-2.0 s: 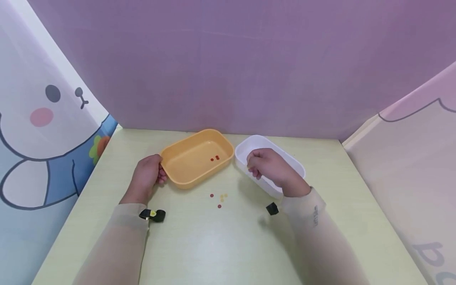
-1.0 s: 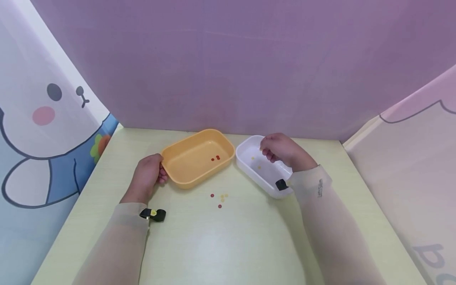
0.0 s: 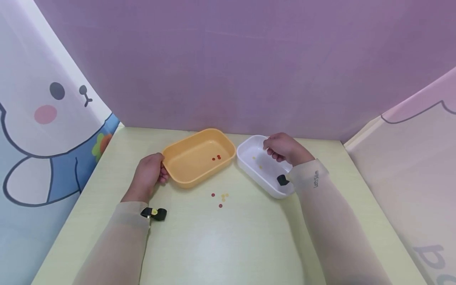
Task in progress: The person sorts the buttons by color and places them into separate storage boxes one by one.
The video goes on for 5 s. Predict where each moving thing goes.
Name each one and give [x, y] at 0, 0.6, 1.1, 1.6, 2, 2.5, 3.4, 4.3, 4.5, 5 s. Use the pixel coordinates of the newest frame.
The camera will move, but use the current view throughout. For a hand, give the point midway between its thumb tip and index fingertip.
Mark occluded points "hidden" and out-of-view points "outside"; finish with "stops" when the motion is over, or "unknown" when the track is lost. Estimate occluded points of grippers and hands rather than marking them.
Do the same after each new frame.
small yellow button: [264, 150] [251, 165] stops
right hand: [264, 149] [263, 148] [261, 146] [256, 149] [244, 157] [232, 170] [217, 186] [210, 193] stops

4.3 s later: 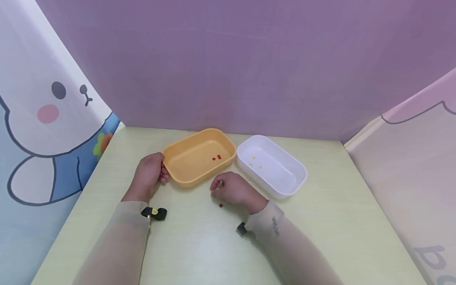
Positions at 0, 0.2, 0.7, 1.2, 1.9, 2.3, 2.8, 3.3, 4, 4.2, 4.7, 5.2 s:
small red button: [213, 195] [213, 195] [213, 195] [213, 195] [215, 187] [217, 180] [221, 163] [222, 150] [222, 144] [222, 145] [221, 161] [221, 161]
right hand: [210, 193] [210, 194] [212, 195] [213, 194] [215, 186] [217, 180] [220, 162] [221, 147] [221, 143] [221, 143] [222, 145] [225, 152]

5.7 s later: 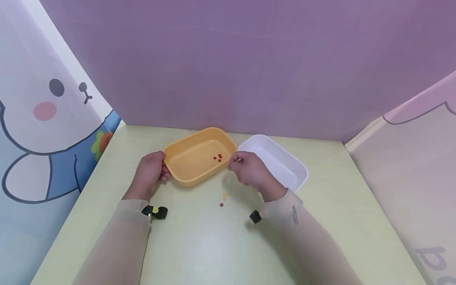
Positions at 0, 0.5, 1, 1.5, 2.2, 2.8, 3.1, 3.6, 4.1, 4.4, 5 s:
small yellow button: [228, 194] [228, 194] [228, 194] [228, 194] [227, 195] [228, 194] [232, 187] [242, 173] [247, 165] [250, 162] [255, 155]
right hand: [227, 166] [227, 185] [227, 192] [226, 195] [227, 196] [231, 192] [232, 186] [241, 173] [247, 165] [250, 161] [255, 154]

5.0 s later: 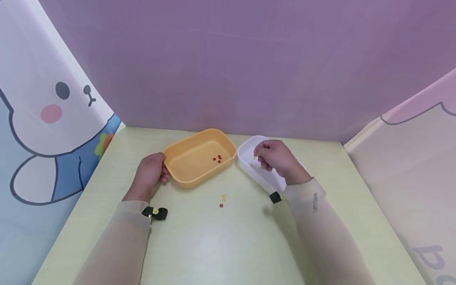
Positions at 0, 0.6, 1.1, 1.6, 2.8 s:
small yellow button: [255, 155] [258, 152] [261, 150] [264, 150] [256, 161]
right hand: [255, 154] [258, 151] [261, 148] stops

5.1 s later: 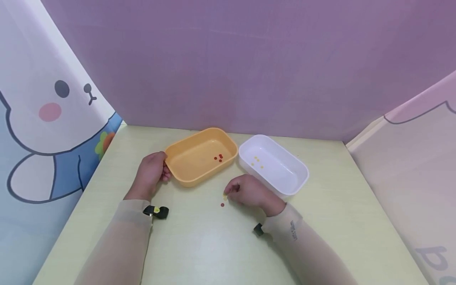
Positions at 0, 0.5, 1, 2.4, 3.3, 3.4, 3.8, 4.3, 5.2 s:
small yellow button: [225, 195] [225, 195] [225, 195] [227, 193] [242, 173] [245, 169] [258, 156] [271, 148] [273, 151]
right hand: [227, 196] [225, 196] [224, 196] [228, 191] [242, 172] [245, 169] [258, 155] [271, 147] [273, 149]

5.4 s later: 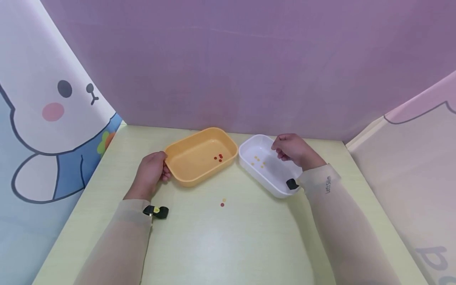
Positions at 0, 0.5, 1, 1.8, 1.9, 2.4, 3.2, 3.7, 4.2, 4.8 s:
small yellow button: [273, 150] [265, 163] stops
right hand: [272, 148] [269, 146] [253, 157] [229, 191] [229, 192] [227, 197] [226, 199] stops

